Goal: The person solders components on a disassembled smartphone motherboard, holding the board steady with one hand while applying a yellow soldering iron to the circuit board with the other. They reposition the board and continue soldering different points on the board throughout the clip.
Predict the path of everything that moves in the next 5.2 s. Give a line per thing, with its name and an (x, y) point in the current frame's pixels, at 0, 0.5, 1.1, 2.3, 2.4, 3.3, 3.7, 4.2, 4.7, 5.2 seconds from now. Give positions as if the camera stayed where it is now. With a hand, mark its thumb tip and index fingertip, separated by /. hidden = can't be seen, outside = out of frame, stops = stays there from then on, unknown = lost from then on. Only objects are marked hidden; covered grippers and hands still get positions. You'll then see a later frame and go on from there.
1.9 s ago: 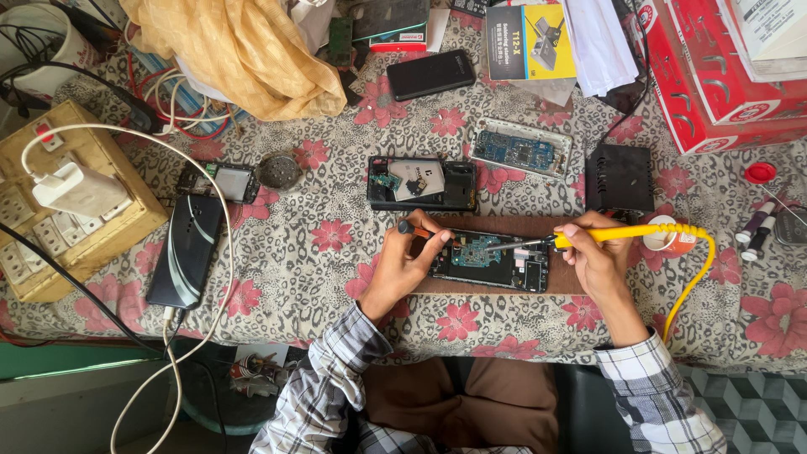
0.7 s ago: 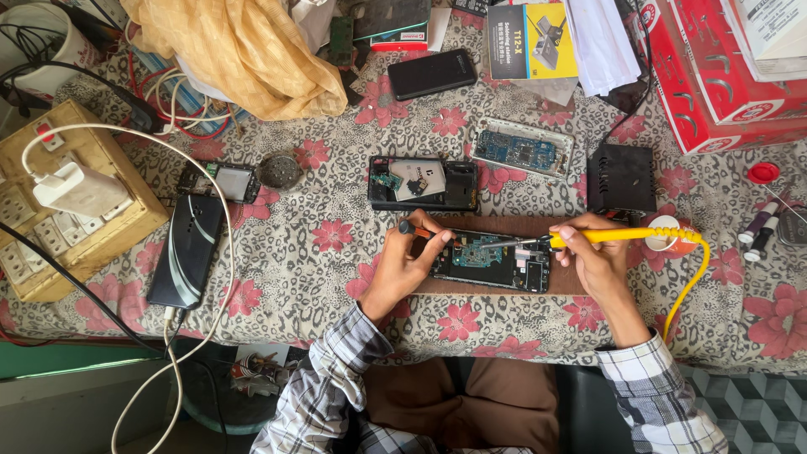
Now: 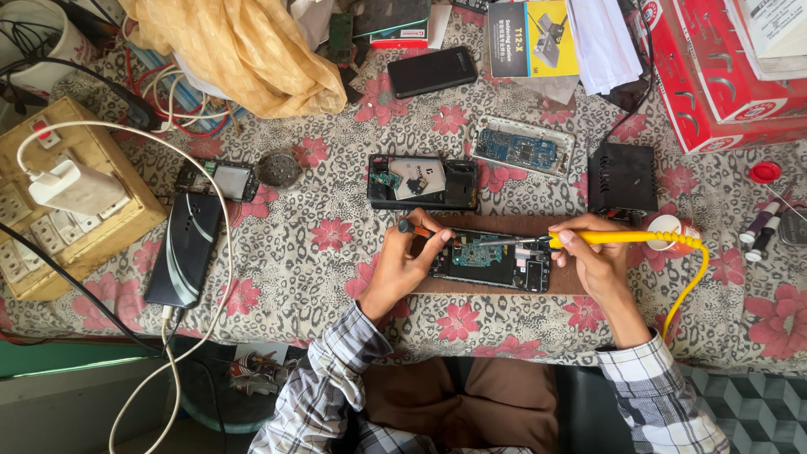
yellow soldering iron: (589, 238) (585, 240) (579, 241) stops
right hand: (563, 233)/(556, 229) (557, 238)/(549, 232) (552, 241)/(544, 235) (552, 240)/(544, 235) (553, 238)/(544, 234) (545, 238)/(536, 233) stops

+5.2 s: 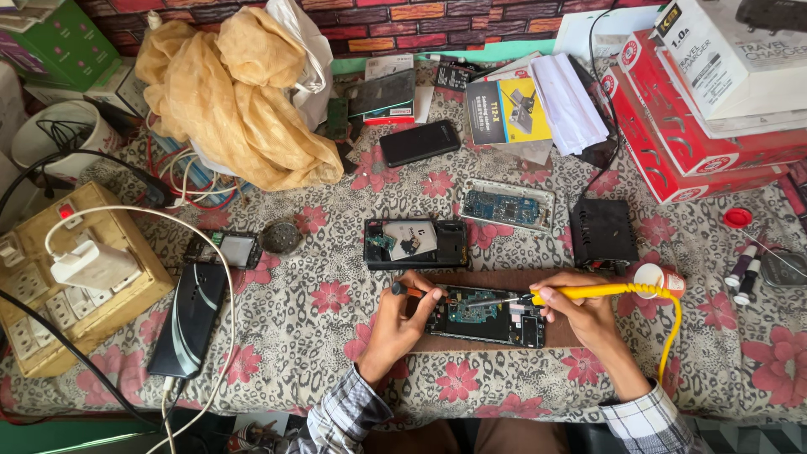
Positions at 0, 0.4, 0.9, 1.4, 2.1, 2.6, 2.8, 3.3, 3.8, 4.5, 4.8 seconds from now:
yellow soldering iron: (571, 294) (576, 292) (579, 291) (580, 290) (586, 287) stops
right hand: (542, 290)/(533, 287) (549, 286)/(540, 283) (554, 285)/(545, 282) (554, 286)/(546, 282) (561, 282)/(553, 282) (560, 280)/(553, 281) (560, 280)/(552, 280) (567, 276)/(563, 281) (569, 279)/(564, 285) (567, 277)/(560, 280) (565, 276)/(559, 278)

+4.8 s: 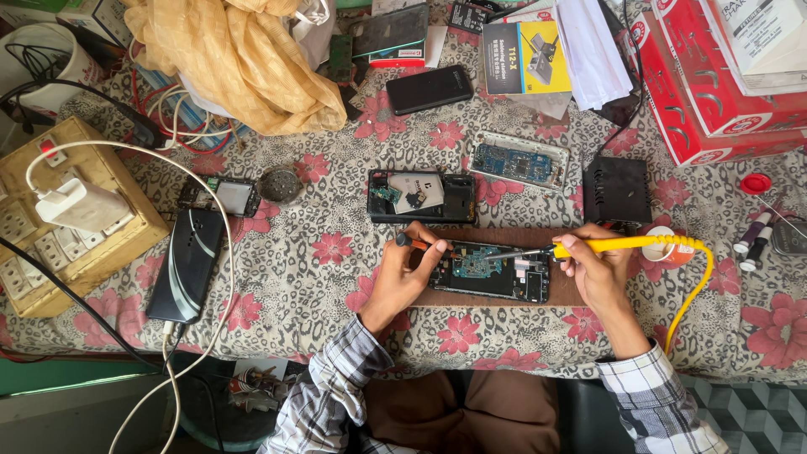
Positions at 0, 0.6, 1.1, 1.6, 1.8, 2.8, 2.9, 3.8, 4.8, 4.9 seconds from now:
open black smartphone with blue-green motherboard: (489, 271) (488, 271) (488, 270) (489, 271) (490, 269) (491, 267) (493, 264) (498, 265) (489, 252) (491, 253)
right hand: (568, 238)/(562, 240) (575, 240)/(574, 246) (582, 238)/(582, 244) (573, 236)/(570, 238) (574, 236)/(571, 239) (564, 238)/(559, 236) (563, 239)/(557, 236) (587, 246)/(584, 248) (563, 244)/(558, 245) (567, 242)/(564, 246)

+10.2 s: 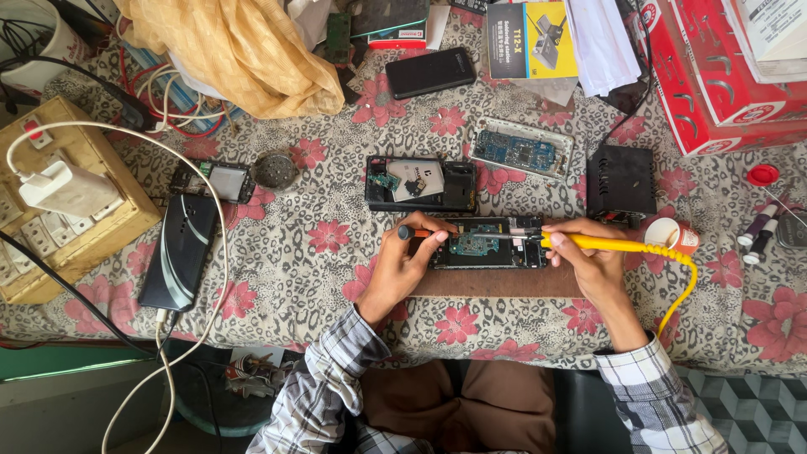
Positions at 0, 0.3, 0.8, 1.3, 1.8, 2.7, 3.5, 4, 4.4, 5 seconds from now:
small orange screwdriver with black cap: (421, 233) (421, 233) (408, 227) (414, 230) (420, 233) (422, 234) (424, 236) (424, 235) (406, 232) (443, 244)
left hand: (445, 234)/(447, 234) (444, 233)/(447, 234) (428, 223)/(431, 228) (434, 227)/(437, 231) (442, 234)/(444, 236) (444, 236)/(445, 236) (447, 238)/(451, 238) (446, 237)/(448, 239) (416, 223)/(434, 232) (466, 281)/(444, 208)
right hand: (555, 238)/(549, 231) (563, 234)/(556, 230) (575, 230)/(568, 232) (577, 230)/(573, 234) (576, 230)/(569, 232) (568, 233)/(562, 236) stops

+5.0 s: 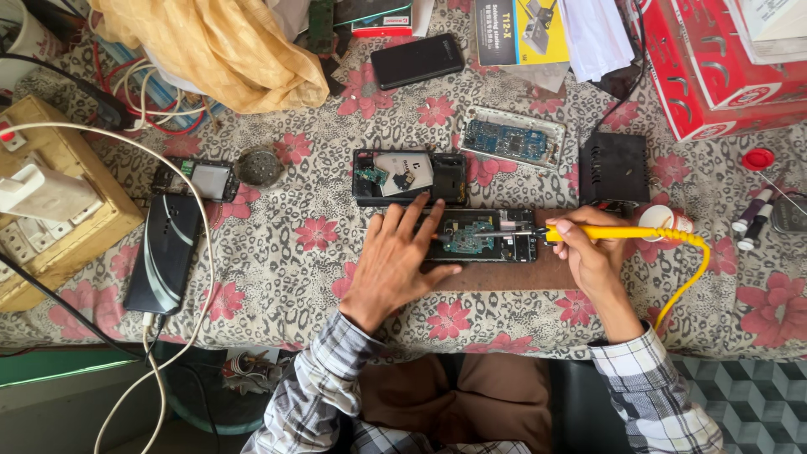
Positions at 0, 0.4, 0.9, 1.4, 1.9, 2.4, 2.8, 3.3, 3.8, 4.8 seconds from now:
small orange screwdriver with black cap: (435, 237) (428, 242) (438, 251) (442, 255) (434, 241) (425, 234) stops
open black smartphone with blue-green motherboard: (478, 235) (475, 245) (480, 252) stops
left hand: (460, 273)/(435, 200) (448, 278)/(434, 214) (457, 287)/(451, 223) (463, 282)/(456, 233) (444, 239)/(444, 227) (433, 229)/(443, 232) stops
right hand: (564, 224)/(557, 225) (564, 225)/(561, 228) (565, 227)/(563, 228) (566, 226)/(564, 228) (574, 231)/(570, 237) (572, 229)/(569, 232) stops

